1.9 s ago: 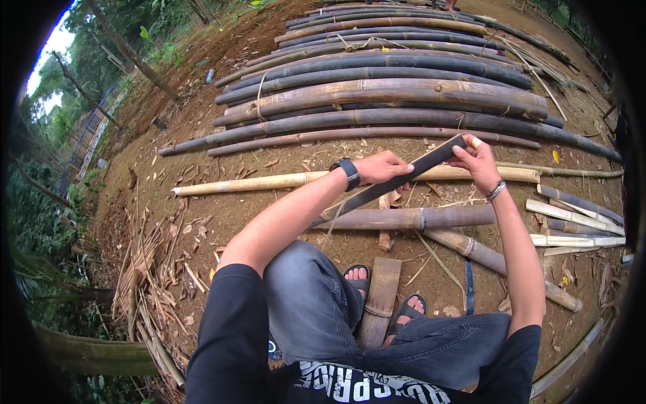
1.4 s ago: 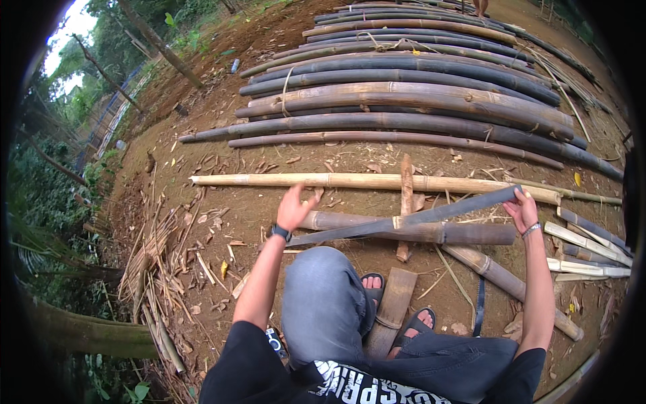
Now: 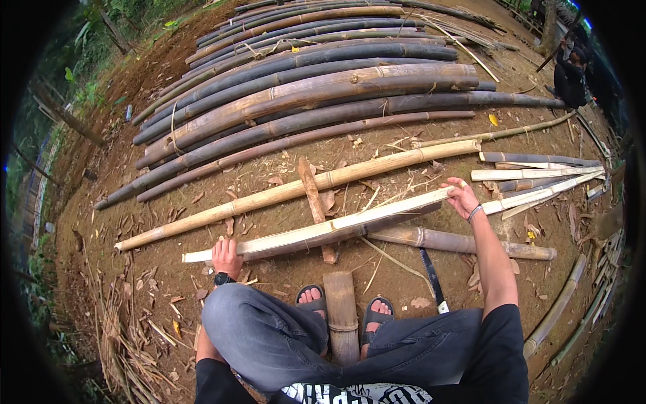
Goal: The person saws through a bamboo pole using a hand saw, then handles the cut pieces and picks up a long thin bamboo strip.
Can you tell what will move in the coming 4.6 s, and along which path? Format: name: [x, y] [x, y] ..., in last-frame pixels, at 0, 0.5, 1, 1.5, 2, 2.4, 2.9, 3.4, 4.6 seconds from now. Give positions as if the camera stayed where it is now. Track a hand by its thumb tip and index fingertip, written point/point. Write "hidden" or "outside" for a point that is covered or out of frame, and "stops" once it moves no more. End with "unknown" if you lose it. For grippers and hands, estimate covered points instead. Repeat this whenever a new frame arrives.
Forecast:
dark split bamboo slat: [328, 227] [323, 230] [329, 230] [342, 226] [330, 230] [320, 234] [335, 228] [332, 233] [336, 226]
thick brown cut bamboo tube: [335, 238] [335, 238] [335, 238] [335, 238] [335, 238] [303, 247] [342, 228] [343, 229] [357, 227]
left hand: [234, 250]/[234, 244] [231, 253]/[231, 248] [244, 259]/[238, 249] [254, 254]/[251, 241] [254, 258]/[248, 244] [208, 266]/[198, 270] [203, 258]/[203, 258] [199, 253]/[198, 254] [200, 252]/[199, 257]
right hand: [449, 190]/[448, 179] [449, 179]/[447, 174] [448, 180]/[445, 179] [442, 186]/[448, 192] [432, 194]/[440, 193] [434, 194]/[440, 195] [432, 196]/[439, 197] [433, 202]/[440, 201] [437, 190]/[440, 191]

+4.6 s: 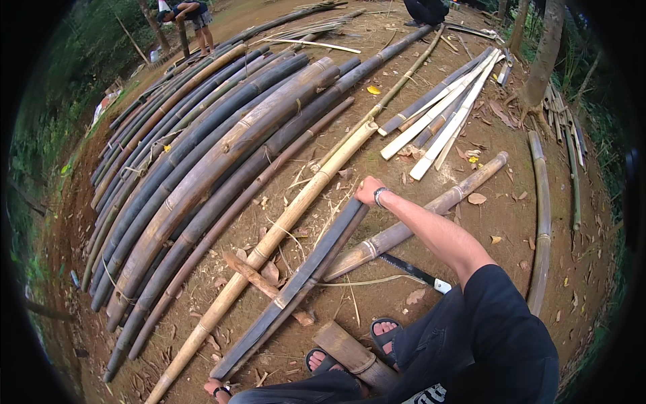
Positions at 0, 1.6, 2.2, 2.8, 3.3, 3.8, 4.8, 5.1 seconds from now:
dark split bamboo slat: [293, 288] [271, 266] [272, 270] [270, 280] [268, 275] [159, 350] [90, 360] [77, 329]
thick brown cut bamboo tube: [301, 294] [280, 277] [274, 280] [269, 288] [253, 272] hidden hidden hidden
left hand: [208, 376]/[210, 381] [196, 362]/[190, 361] [203, 365]/[196, 365] [202, 369]/[196, 368] [203, 371]/[205, 370] [219, 336]/[124, 321] unknown
right hand: [357, 196]/[360, 194] [332, 175]/[335, 171] [330, 177]/[332, 171] [333, 188]/[336, 183] [326, 177]/[328, 173] [160, 276]/[150, 245] outside [190, 111]/[185, 83]

